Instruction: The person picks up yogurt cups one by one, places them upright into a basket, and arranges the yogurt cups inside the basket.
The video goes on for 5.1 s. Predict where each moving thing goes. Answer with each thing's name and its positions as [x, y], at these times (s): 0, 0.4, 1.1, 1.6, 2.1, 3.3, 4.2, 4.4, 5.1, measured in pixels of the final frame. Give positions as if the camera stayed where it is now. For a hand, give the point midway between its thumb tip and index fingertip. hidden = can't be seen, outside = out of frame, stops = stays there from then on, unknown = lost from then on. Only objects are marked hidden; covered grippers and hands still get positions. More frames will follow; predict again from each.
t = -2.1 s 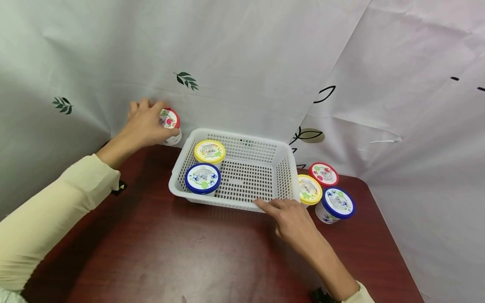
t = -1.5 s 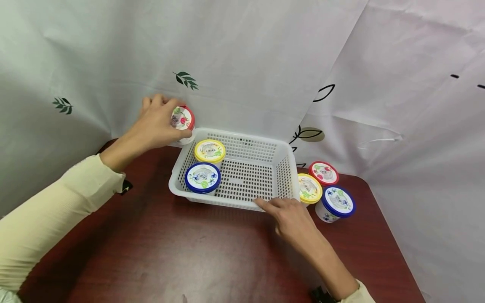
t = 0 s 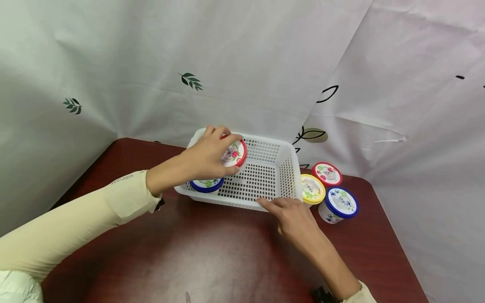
yogurt cup with red lid: [233, 155] [240, 162] [241, 171] [242, 176] [243, 176] [246, 180] stops
left hand: [236, 154] [243, 161] [245, 171] [245, 177] [248, 178] [251, 183] [249, 176] [231, 180] [195, 199]

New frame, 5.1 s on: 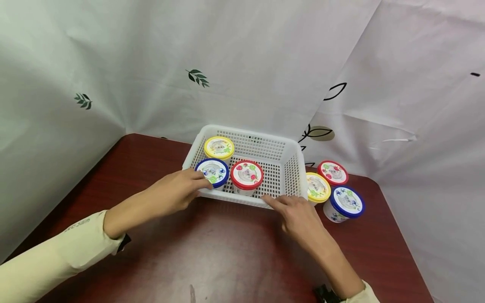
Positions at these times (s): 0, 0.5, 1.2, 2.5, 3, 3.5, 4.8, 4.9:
left hand: [200, 195] [200, 194] [199, 195] [192, 144] [190, 146] [191, 147] [190, 150] [191, 151]

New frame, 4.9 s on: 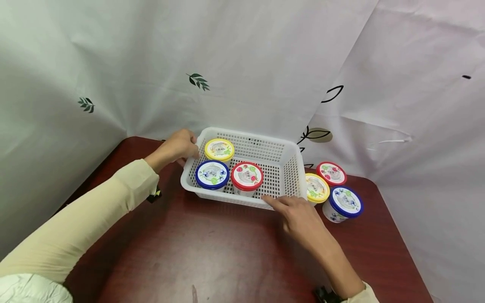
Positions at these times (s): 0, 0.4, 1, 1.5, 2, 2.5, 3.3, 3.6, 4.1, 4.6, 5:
yogurt cup with blue lid: [343, 204] [343, 204] [343, 204] [340, 203] [341, 203] [340, 203] [343, 205] [351, 203] [359, 193] [351, 185] [347, 180]
right hand: [270, 207] [267, 207] [305, 189] [335, 193] [345, 200] [343, 197] [347, 199] [357, 197] [365, 189] [355, 182] [350, 177]

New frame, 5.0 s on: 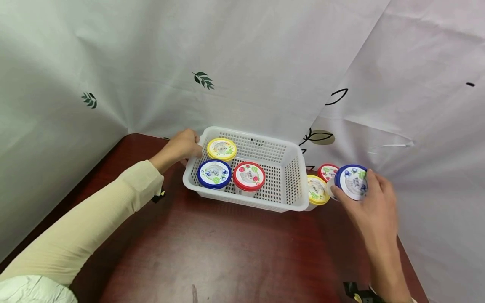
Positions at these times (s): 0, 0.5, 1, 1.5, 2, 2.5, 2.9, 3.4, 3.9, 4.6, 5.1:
yogurt cup with blue lid: [349, 183] [334, 179] [317, 177] [300, 180] [289, 182] [282, 184] [280, 185] stops
right hand: [353, 181] [333, 174] [314, 173] [296, 177] [284, 179] [277, 182] [275, 185] [273, 187] [273, 187] [275, 184] [289, 178]

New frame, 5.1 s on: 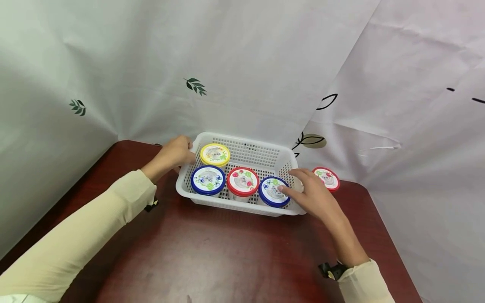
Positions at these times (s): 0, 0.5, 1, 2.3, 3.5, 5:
yogurt cup with yellow lid: [314, 192] [314, 192] [309, 194] [309, 199] [318, 203] [319, 172]
right hand: [283, 182] [303, 178] [305, 187] [300, 202] [316, 205] [315, 169]

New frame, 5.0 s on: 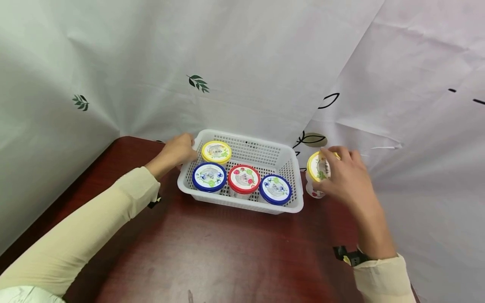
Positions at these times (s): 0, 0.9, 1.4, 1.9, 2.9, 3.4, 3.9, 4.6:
yogurt cup with yellow lid: [321, 170] [297, 159] [283, 155] [268, 148] [256, 150] [248, 154] stops
right hand: [316, 167] [291, 156] [276, 152] [260, 147] [249, 148] [239, 152] stops

